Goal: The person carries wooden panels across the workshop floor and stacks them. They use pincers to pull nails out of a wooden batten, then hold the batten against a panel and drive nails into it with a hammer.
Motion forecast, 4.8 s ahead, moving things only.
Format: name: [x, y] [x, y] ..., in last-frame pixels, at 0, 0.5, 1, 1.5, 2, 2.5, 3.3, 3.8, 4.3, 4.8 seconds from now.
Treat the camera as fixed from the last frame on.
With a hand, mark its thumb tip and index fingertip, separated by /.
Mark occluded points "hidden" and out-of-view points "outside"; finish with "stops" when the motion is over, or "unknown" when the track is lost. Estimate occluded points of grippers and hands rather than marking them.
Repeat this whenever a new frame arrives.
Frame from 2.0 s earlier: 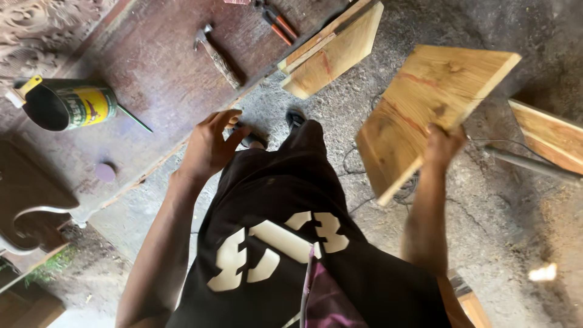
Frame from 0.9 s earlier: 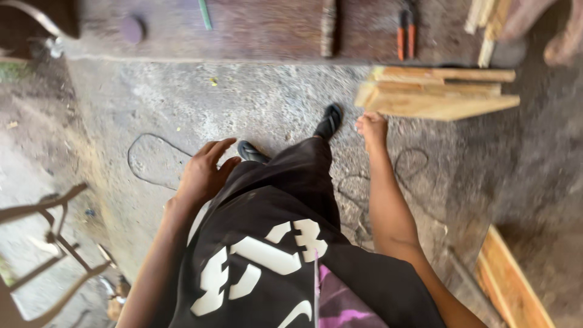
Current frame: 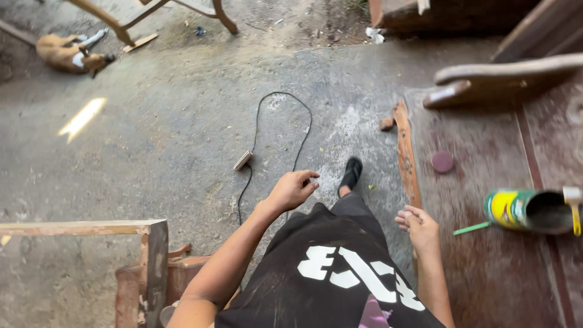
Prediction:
left hand: [317, 184]/[317, 175] [324, 62]/[319, 53] outside outside outside outside outside outside outside outside
right hand: [407, 211]/[404, 205] [369, 59]/[365, 59] outside outside outside outside outside outside outside outside

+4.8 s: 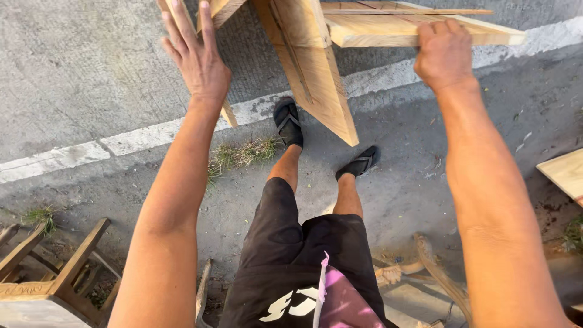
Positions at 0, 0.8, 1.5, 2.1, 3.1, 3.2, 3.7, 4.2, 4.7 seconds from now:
wooden panel with a long purple-red stripe: [419, 27] [408, 82] [460, 255] outside outside outside outside outside outside
wooden panel with brown swirling grain: [310, 59] [310, 69] [363, 76] outside outside outside outside outside outside
left hand: [205, 54]/outside [339, 92]/[316, 77] [376, 82]/[374, 73] outside outside outside outside outside outside
right hand: [429, 40]/[423, 37] [408, 96]/[415, 83] [456, 283]/[460, 278] outside outside outside outside outside outside

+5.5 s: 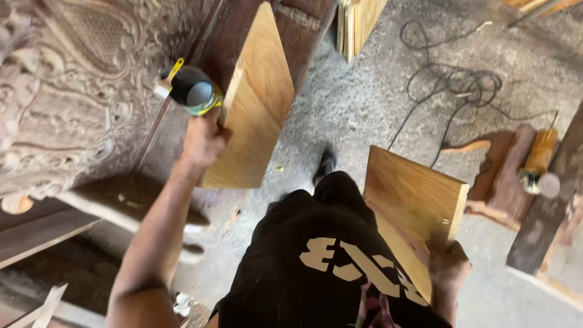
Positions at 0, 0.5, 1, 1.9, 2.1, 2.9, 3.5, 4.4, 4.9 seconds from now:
wooden panel with a long purple-red stripe: [414, 214] [430, 87] outside outside outside hidden hidden hidden hidden
wooden panel with brown swirling grain: [251, 105] outside outside outside hidden hidden hidden hidden hidden
left hand: [227, 132]/[220, 125] outside outside [357, 106]/[348, 122] [374, 121]/[364, 137] [388, 247]/[375, 260] outside outside outside
right hand: [430, 240]/[440, 250] [457, 94]/[471, 95] outside outside outside [287, 193]/[267, 206] outside outside outside

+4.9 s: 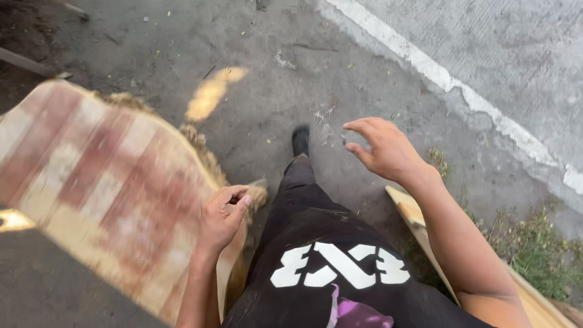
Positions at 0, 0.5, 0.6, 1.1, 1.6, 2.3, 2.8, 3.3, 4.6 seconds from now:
pale yellow wooden panel with a thin orange streak: hidden hidden outside outside outside outside [372, 42] [401, 151] outside
orange-toned wooden panel with oval grain: hidden hidden outside outside outside [372, 19] [258, 132] [268, 220] outside
left hand: [247, 198]/[244, 188] [278, 36]/[272, 37] [283, 18]/[276, 21] outside outside outside outside [425, 120]/[426, 133] outside
right hand: [352, 147]/[352, 127] [375, 36]/[376, 40] [383, 16]/[381, 24] outside outside [328, 22]/[320, 37] [218, 97]/[195, 98] [233, 175]/[217, 175] outside

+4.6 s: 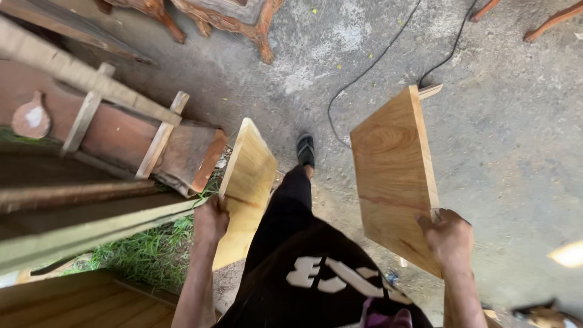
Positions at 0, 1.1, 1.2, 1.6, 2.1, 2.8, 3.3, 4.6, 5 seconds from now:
pale yellow wooden panel with a thin orange streak: [242, 191] outside outside outside outside outside stops
orange-toned wooden panel with oval grain: [396, 182] outside outside outside outside outside outside outside outside
left hand: [223, 207]/[220, 201] outside outside outside unknown
right hand: [419, 216]/[432, 221] outside outside outside outside outside outside outside outside

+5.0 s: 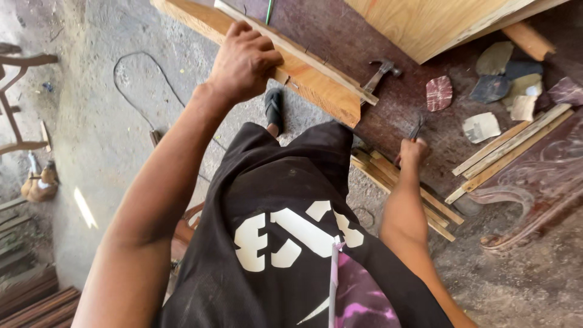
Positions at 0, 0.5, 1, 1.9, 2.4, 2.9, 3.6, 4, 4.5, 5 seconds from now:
orange-toned wooden panel with oval grain: [269, 64] [259, 47] [266, 45] [261, 38] [260, 52] [268, 52] [258, 47] [269, 47] stops
orange-handled pincers: [415, 135] [489, 146] [423, 104] [339, 79] [330, 90] [350, 92] [335, 80] [353, 96] [390, 79] [386, 82]
left hand: [268, 67]/[272, 68] [297, 76]/[288, 54] [307, 73]/[306, 60] [305, 59]/[298, 55] [298, 74]/[294, 72] [296, 69]/[293, 69] [292, 65]/[287, 65] [302, 67]/[300, 65] [312, 54]/[309, 54] [310, 62]/[308, 58]
right hand: [400, 132]/[405, 132] [447, 180]/[469, 150] [385, 136]/[392, 122] [344, 108]/[354, 108] [336, 110]/[348, 106] [348, 122]/[355, 115] [335, 104]/[342, 102] [355, 127]/[355, 112] [393, 98]/[410, 93] [392, 94]/[405, 87]

